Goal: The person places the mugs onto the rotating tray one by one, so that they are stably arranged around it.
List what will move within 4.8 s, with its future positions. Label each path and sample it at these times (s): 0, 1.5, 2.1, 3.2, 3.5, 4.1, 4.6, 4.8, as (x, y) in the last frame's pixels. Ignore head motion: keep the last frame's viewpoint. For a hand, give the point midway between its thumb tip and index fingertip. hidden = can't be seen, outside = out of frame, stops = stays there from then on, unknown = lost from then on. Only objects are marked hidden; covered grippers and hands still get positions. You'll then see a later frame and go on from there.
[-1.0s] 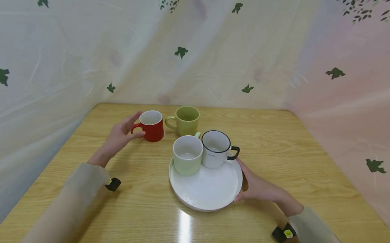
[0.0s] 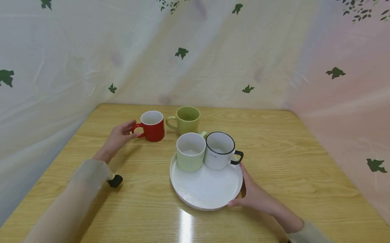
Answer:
right hand: (233, 180) (234, 180) (246, 165) (234, 160) (234, 161) (234, 164) stops

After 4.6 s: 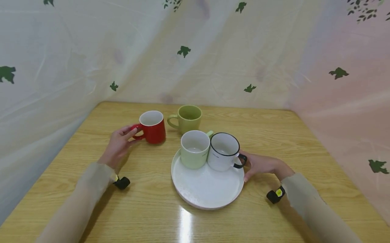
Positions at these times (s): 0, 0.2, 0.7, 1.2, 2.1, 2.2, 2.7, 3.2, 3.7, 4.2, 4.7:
red mug: (152, 128) (152, 128) (155, 128) (162, 134) (172, 151) (173, 151) (175, 149) (177, 146) (181, 144) (188, 141) (193, 139)
pale green mug: (195, 149) (196, 149) (196, 149) (196, 149) (198, 149) (198, 149) (200, 148) (203, 146) (207, 146) (214, 146) (219, 148)
white mug with black rim and handle: (224, 152) (224, 152) (224, 152) (224, 152) (224, 153) (224, 153) (226, 155) (229, 157) (230, 162) (231, 169) (230, 174)
left hand: (139, 127) (138, 126) (139, 127) (146, 132) (155, 146) (156, 147) (159, 144) (161, 142) (165, 140) (173, 137) (178, 136)

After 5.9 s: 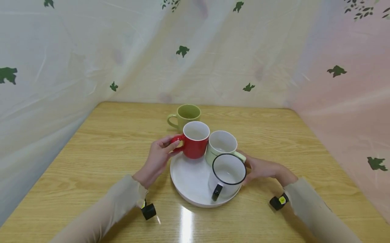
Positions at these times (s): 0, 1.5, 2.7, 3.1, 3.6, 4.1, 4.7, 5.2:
left hand: (180, 138) (184, 143) (184, 147) (184, 147) (184, 146) (171, 124) (170, 112) (175, 116)

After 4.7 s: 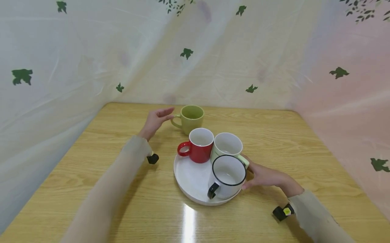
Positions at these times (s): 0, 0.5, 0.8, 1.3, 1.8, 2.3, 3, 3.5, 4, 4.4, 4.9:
olive green mug: (192, 119) (192, 119) (192, 119) (192, 118) (192, 119) (192, 119) (189, 120) (184, 120) (180, 121) (177, 120) (173, 123)
left hand: (174, 112) (179, 116) (181, 116) (181, 116) (180, 116) (181, 116) (177, 117) (172, 119) (167, 119) (163, 119) (158, 121)

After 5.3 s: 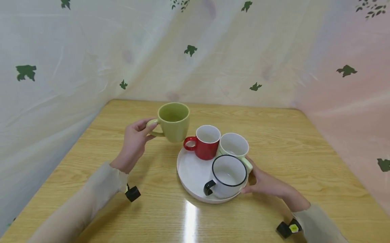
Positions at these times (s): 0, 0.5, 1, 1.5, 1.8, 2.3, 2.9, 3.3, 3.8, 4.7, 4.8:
red mug: (207, 142) (208, 142) (209, 142) (211, 142) (213, 142) (217, 142) (222, 142) (224, 143) (225, 144) stops
olive green mug: (174, 122) (174, 128) (183, 136) (184, 138) (187, 137) (190, 135) (196, 131) (197, 131) (198, 135) (201, 139) (201, 139)
pale green mug: (233, 149) (234, 150) (234, 152) (235, 153) (236, 155) (237, 160) (236, 166) (236, 167) stops
white mug with black rim and handle: (228, 177) (226, 178) (224, 178) (223, 178) (220, 178) (216, 178) (209, 178) (207, 177) (205, 176) stops
left hand: (158, 121) (157, 127) (165, 134) (169, 134) (171, 133) (173, 130) (179, 127) (181, 127) (182, 131) (185, 137) (185, 137)

